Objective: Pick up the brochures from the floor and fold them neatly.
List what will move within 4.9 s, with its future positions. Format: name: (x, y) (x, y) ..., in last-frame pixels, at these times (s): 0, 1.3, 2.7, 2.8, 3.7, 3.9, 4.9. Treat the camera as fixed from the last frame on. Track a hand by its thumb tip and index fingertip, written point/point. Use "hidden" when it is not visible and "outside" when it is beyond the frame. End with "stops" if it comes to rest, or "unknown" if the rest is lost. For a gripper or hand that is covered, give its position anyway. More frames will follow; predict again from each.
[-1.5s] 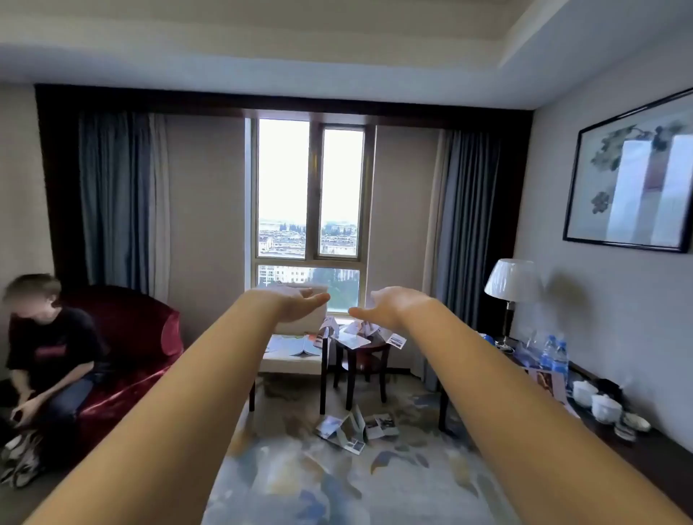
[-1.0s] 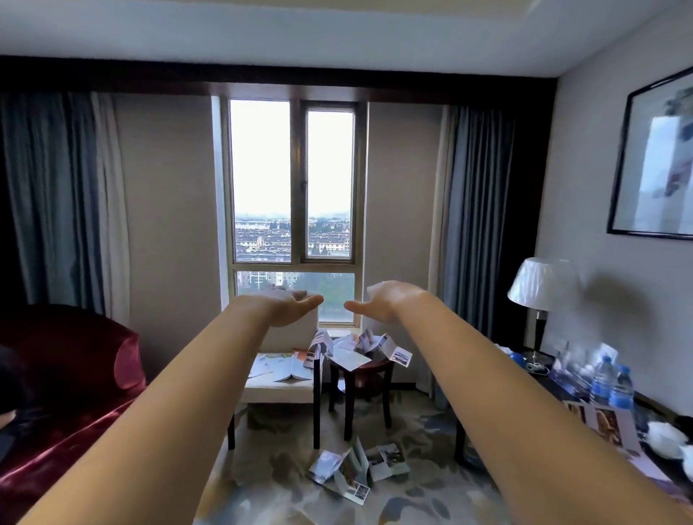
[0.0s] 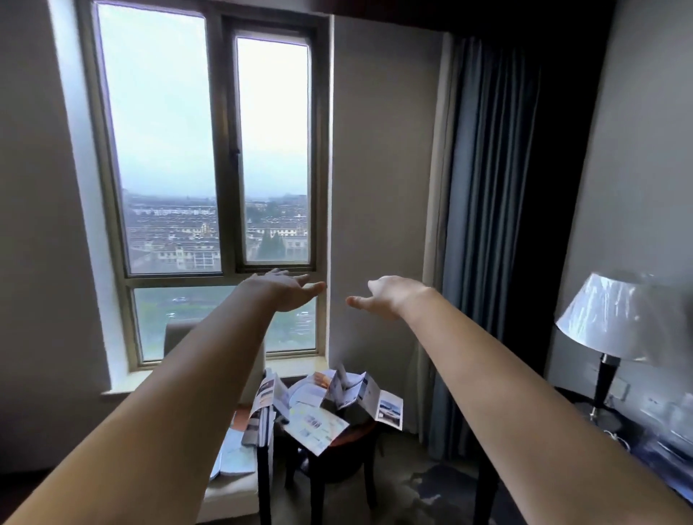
left hand: (327, 284)/(310, 273) (341, 395)/(333, 386) outside outside outside outside outside
right hand: (345, 298)/(374, 298) (345, 402)/(359, 401) outside outside outside outside outside

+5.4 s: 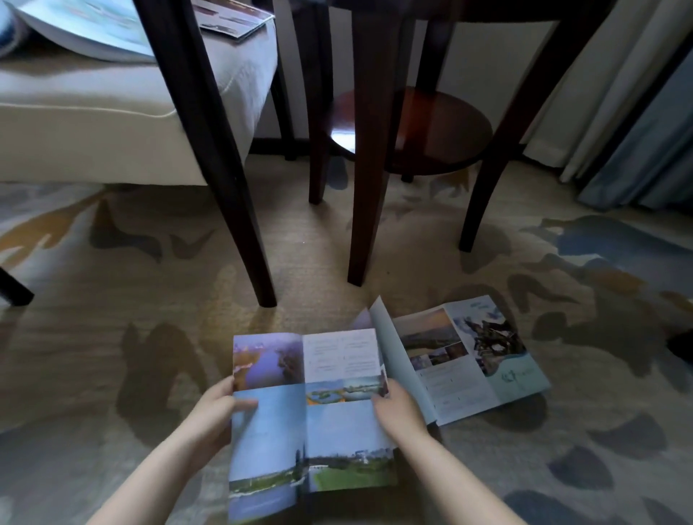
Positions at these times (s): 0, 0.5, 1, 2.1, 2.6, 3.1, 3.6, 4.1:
brochure with colorful fields cover: (307, 417) (285, 413) (301, 380) (291, 377) (305, 401) (330, 425) (334, 414) (334, 414)
teal brochure with horse statue cover: (459, 359) (459, 359) (459, 359) (459, 359) (462, 352) (469, 356) (446, 371) (414, 391)
left hand: (255, 412)/(269, 384) (214, 401)/(232, 365) (281, 351)/(295, 352) (278, 361)/(267, 341) (283, 420)/(284, 402) (310, 441)/(306, 427) (419, 383)/(411, 384) (361, 404)/(365, 393)
right hand: (371, 388)/(365, 389) (338, 377)/(340, 363) (250, 407)/(270, 352) (330, 336)/(296, 359) (401, 379)/(435, 338) (462, 384)/(457, 371) (386, 434)/(382, 394) (430, 406)/(474, 381)

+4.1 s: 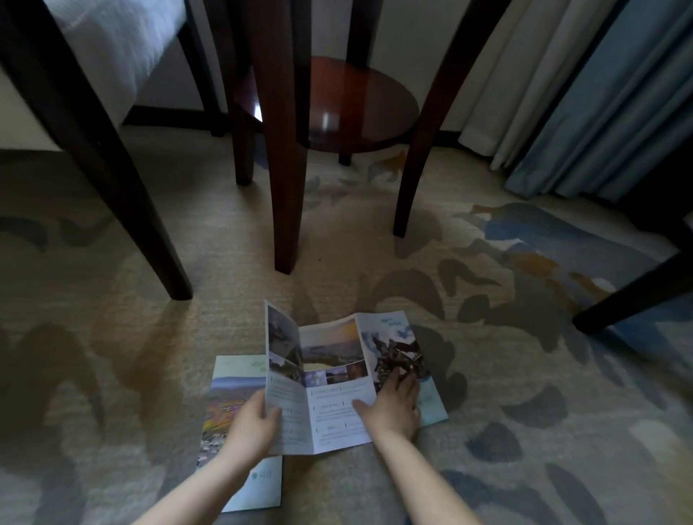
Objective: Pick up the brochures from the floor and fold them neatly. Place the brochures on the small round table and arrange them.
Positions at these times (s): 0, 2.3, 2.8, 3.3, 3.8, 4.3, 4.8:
teal brochure with horse statue cover: (341, 381) hidden hidden hidden outside outside outside
pink brochure with red gate cover: hidden (469, 35) (469, 35) (469, 35) (469, 35) (382, 29) outside

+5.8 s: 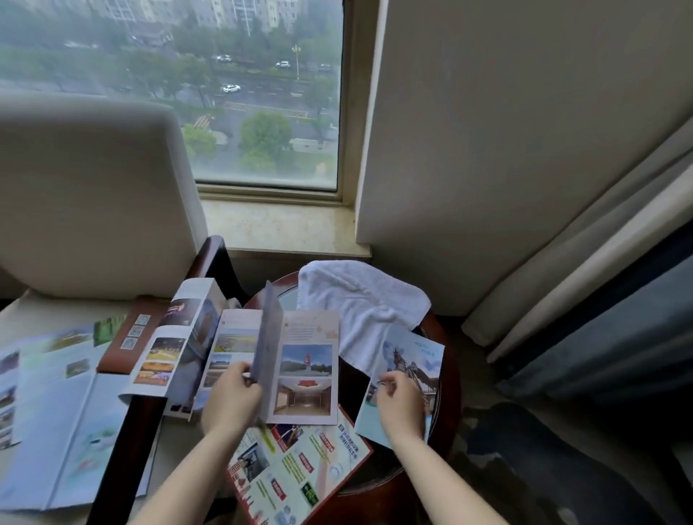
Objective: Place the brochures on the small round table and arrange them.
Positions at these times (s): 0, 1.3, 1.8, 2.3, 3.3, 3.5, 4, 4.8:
pink brochure with red gate cover: (276, 363) (305, 364) (306, 366) (325, 354) (397, 380) (378, 372) stops
red fire safety brochure: (295, 465) (295, 465) (295, 465) (295, 465) (295, 465) (275, 437) (284, 436) (305, 429)
left hand: (258, 383)/(259, 372) (268, 376)/(268, 371) (310, 391)/(319, 386) (292, 348)/(299, 349) (357, 391)/(359, 372) (263, 414)/(257, 393) (257, 407)/(230, 365) (303, 435)/(307, 425)
right hand: (383, 385)/(380, 377) (327, 385)/(320, 389) (333, 384)/(334, 386) (346, 377)/(344, 375) (421, 400)/(440, 393) (349, 428)/(346, 413) (295, 476)/(297, 423) (304, 415)/(302, 417)

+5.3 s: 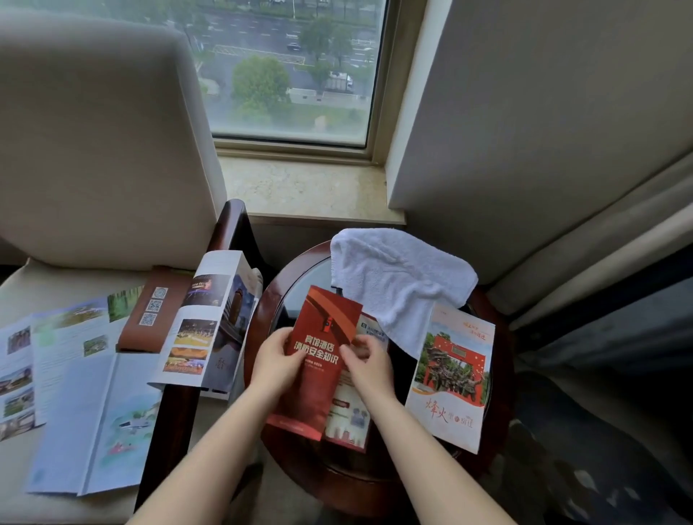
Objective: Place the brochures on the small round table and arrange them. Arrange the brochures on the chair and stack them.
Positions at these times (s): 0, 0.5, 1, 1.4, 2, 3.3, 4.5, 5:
pink brochure with red gate cover: (453, 376) (453, 376) (453, 376) (453, 376) (453, 376) (289, 364) (296, 376) (296, 376)
red fire safety brochure: (323, 366) (329, 334) (369, 307) (393, 316) (464, 378) (318, 392) (273, 386) (273, 386)
brochure with wine jar cover: (208, 323) (208, 323) (208, 323) (208, 323) (208, 323) (208, 323) (202, 310) (173, 285)
left hand: (303, 351)/(305, 334) (289, 324)/(291, 306) (328, 302)/(330, 290) (382, 301)/(367, 294) (441, 383)/(435, 374) (286, 394)/(276, 385) (153, 367)/(159, 305) (151, 291)/(169, 303)
right hand: (341, 346)/(347, 340) (394, 309)/(367, 316) (418, 327)/(418, 309) (395, 332)/(388, 308) (475, 384)/(488, 373) (333, 386)/(350, 375) (182, 329)/(222, 318) (128, 311)/(136, 304)

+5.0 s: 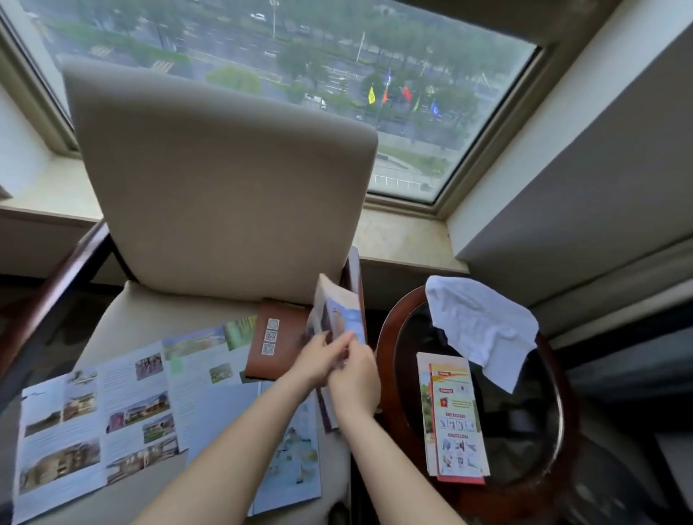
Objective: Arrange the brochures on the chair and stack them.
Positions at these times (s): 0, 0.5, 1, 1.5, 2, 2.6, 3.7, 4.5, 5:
brochure with wine jar cover: (338, 325) (266, 328) (145, 317) (194, 305) (258, 286) (271, 326) (240, 325) (207, 327) (190, 359)
left hand: (350, 333)/(342, 341) (241, 314)/(255, 314) (56, 292)/(104, 280) (127, 288)/(148, 288) (204, 259)/(230, 277) (200, 294)/(202, 299) (135, 317)/(159, 294) (146, 309)/(172, 305) (109, 331)/(144, 326)
right hand: (342, 351)/(338, 343) (325, 353)/(319, 360) (266, 346)/(240, 363) (248, 307)/(233, 308) (271, 282)/(257, 278) (310, 302)/(296, 295) (391, 296)/(348, 312) (267, 313)/(263, 291) (293, 322)/(355, 318)

